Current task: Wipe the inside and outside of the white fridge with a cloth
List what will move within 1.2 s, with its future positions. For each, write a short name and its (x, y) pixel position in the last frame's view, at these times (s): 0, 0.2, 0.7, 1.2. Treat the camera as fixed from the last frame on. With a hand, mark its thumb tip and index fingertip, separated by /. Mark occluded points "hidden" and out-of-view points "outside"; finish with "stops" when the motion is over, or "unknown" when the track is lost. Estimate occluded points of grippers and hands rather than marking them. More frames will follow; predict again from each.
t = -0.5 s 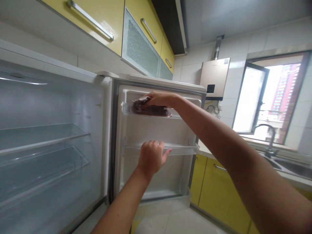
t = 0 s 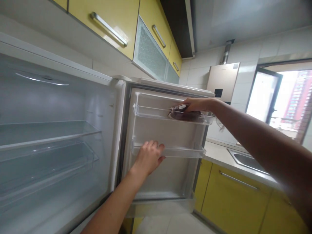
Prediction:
brown cleaning cloth: (186, 113) (154, 109) (153, 75) (125, 97)
right hand: (180, 115)/(173, 111) (152, 110)/(147, 106) (150, 79)/(149, 65) (124, 104)/(116, 103)

